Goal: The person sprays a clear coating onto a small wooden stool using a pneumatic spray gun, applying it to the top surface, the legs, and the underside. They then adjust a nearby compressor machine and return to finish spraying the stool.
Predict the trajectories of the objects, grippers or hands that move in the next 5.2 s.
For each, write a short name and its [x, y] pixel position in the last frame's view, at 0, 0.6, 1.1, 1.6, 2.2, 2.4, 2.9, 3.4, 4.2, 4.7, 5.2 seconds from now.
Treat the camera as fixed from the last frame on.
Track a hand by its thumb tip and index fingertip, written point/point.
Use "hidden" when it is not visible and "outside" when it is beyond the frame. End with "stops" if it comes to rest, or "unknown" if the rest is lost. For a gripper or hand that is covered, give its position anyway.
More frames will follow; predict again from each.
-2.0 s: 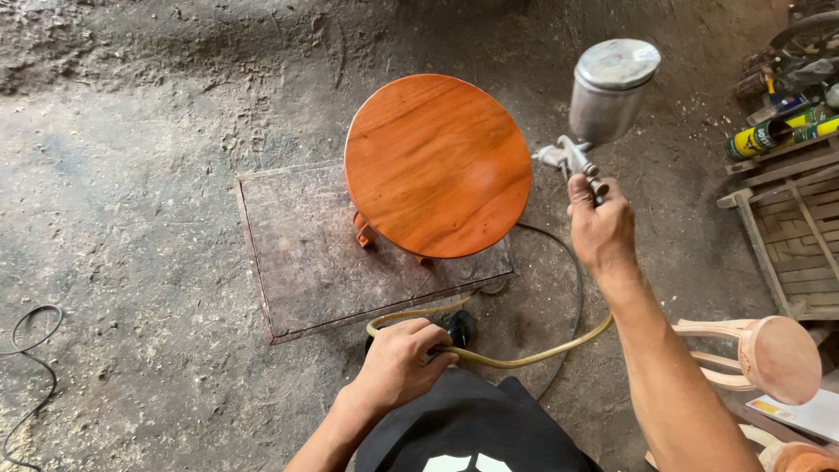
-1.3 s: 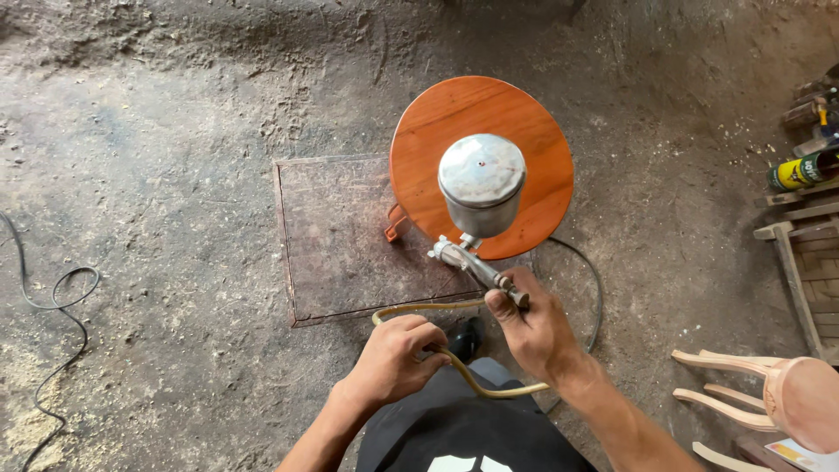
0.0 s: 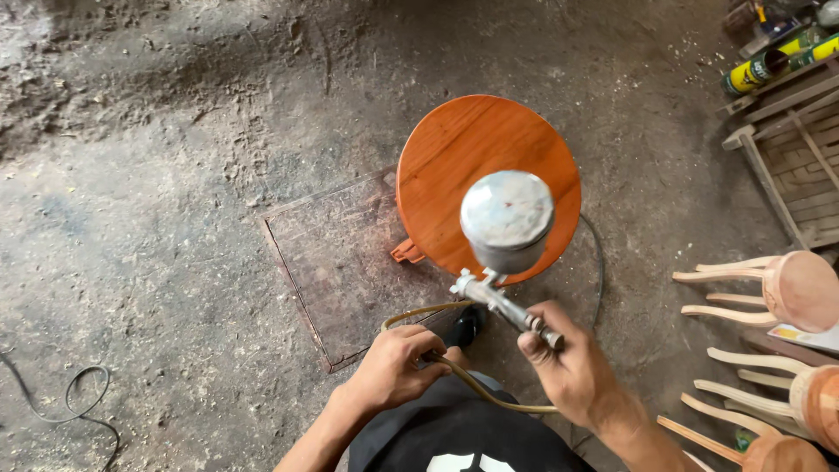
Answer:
silver spray gun with metal cup: [502, 257] [621, 143] [513, 234] [555, 167] [483, 213] [492, 185] [553, 111] [473, 180] [578, 332] [638, 340] [587, 330]
yellow air hose: [485, 393] [499, 387] [482, 411] [488, 398] [479, 405] [483, 402] [490, 390] [492, 400] [454, 401] [476, 442] outside
left hand: [448, 373]/[440, 357] [449, 379]/[442, 362] [444, 380]/[440, 362] [444, 380]/[438, 363] [442, 379]/[436, 362] [442, 379]/[438, 363] [442, 377]/[436, 362] [445, 380]/[438, 363] [434, 395]/[430, 378] [421, 431]/[412, 415] outside
right hand: [527, 335]/[527, 333] [601, 200]/[599, 226] [535, 308]/[535, 332] [562, 233]/[551, 253] [512, 285]/[515, 307] [516, 251]/[520, 278] [545, 161]/[544, 191] [507, 241]/[520, 271] [558, 410]/[562, 392] [601, 408]/[577, 388] [560, 398]/[529, 375]

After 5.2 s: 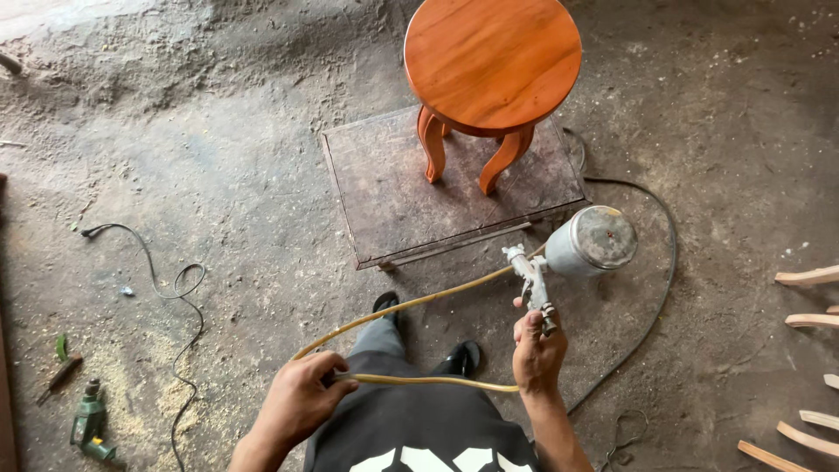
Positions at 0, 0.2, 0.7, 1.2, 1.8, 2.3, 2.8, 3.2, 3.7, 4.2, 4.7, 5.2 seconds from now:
silver spray gun with metal cup: [566, 256] [582, 238] [510, 269] [508, 250] [543, 155] [528, 152] [509, 179] [460, 178] [498, 190] [462, 184] [486, 169] [540, 188]
yellow air hose: [413, 380] [421, 361] hidden hidden [484, 251] [514, 317] [455, 313] [447, 304] [445, 301] [443, 304] [435, 286] [449, 298]
left hand: [353, 383]/[344, 368] [380, 348]/[377, 332] [486, 344]/[501, 330] [493, 320]/[514, 298] [512, 317]/[486, 281] [500, 327]/[501, 326] [408, 336]/[396, 344] [428, 317]/[418, 315] [427, 314]/[415, 313] [432, 316]/[420, 315] [426, 309]/[415, 307] [433, 320]/[421, 314]
right hand: [537, 310]/[517, 301] [539, 289]/[531, 283] [504, 341]/[505, 319] [507, 322]/[509, 300] [518, 215]/[516, 218] [512, 218]/[509, 221] [498, 226]/[503, 219] [461, 226]/[473, 218] [481, 238]/[489, 227] [457, 229]/[468, 222] [465, 213]/[473, 208] [498, 228]/[508, 225]

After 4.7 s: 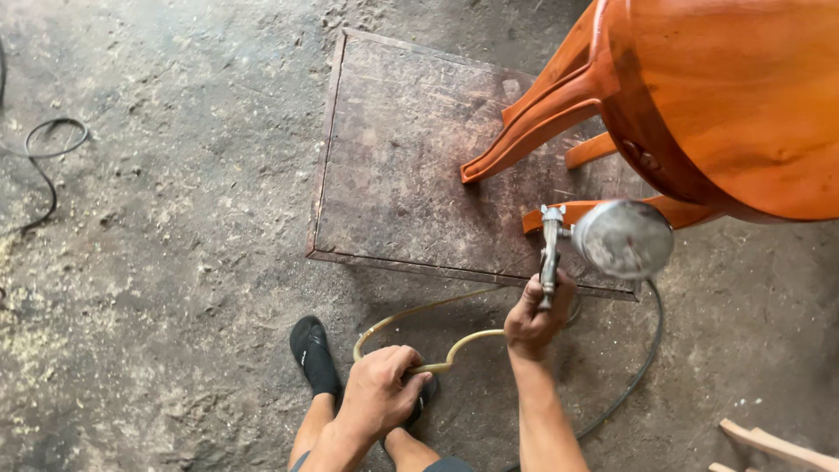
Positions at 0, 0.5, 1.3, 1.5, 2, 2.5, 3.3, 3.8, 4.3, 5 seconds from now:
silver spray gun with metal cup: [595, 241] [654, 304] [579, 325] [582, 327] [787, 466] outside outside [752, 225] [725, 83] [552, 98]
yellow air hose: [452, 353] [461, 372] [472, 425] [476, 429] [520, 466] outside [641, 471] [654, 357] [656, 265] [626, 199]
left hand: [428, 376]/[415, 368] [429, 391]/[417, 376] [449, 423]/[442, 411] [453, 421]/[447, 408] [478, 449]/[471, 432] outside [598, 443]/[587, 423] [614, 344]/[598, 332] [622, 278]/[611, 277] [602, 225]/[590, 238]
right hand: [537, 282]/[546, 275] [571, 324]/[579, 320] [537, 356]/[542, 359] [541, 358]/[544, 360] outside outside outside/[770, 403] [810, 308]/[752, 288] [761, 156]/[710, 149] [627, 115]/[574, 125]

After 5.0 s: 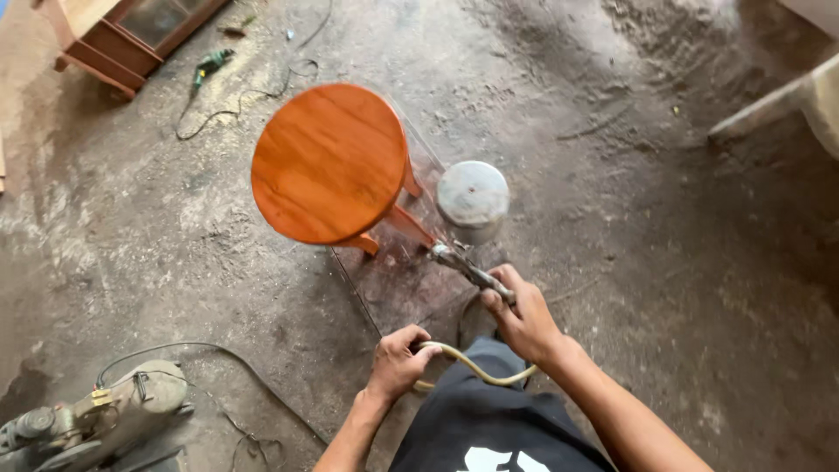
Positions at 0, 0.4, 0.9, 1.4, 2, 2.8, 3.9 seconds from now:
silver spray gun with metal cup: [469, 228] [519, 247] [567, 189] [510, 174] [481, 96] [408, 50] [377, 127]
yellow air hose: [477, 370] [507, 405] [551, 373] [559, 331] [579, 273] [518, 160] [505, 160]
left hand: [440, 340]/[429, 332] [456, 384]/[445, 377] [494, 370]/[479, 362] [530, 337]/[516, 334] [518, 286]/[502, 285] [489, 179]/[471, 181] [482, 178]/[473, 180]
right hand: [484, 286]/[490, 276] [537, 306]/[537, 300] [571, 243]/[571, 242] [526, 211]/[529, 214] [525, 141]/[529, 154] [454, 62]/[455, 79] [398, 144]/[403, 153]

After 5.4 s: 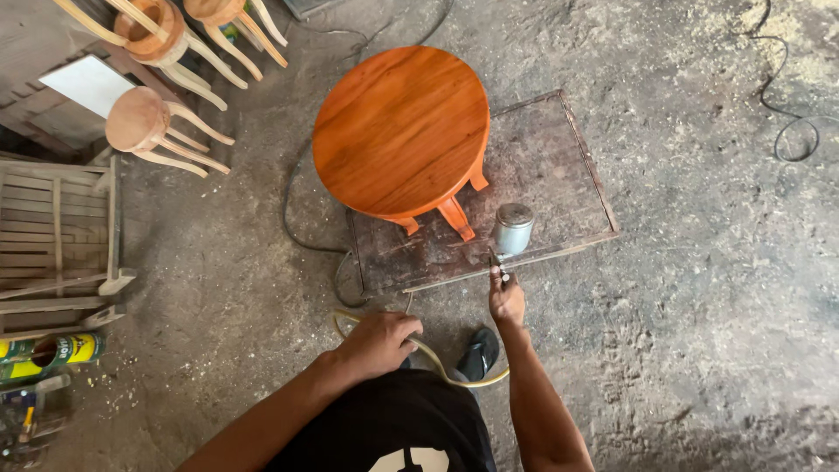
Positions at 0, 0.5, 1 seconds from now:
silver spray gun with metal cup: [510, 241] [484, 233] [486, 238]
right hand: [493, 267]/[501, 270] [470, 261]/[482, 258] [470, 282]/[478, 281]

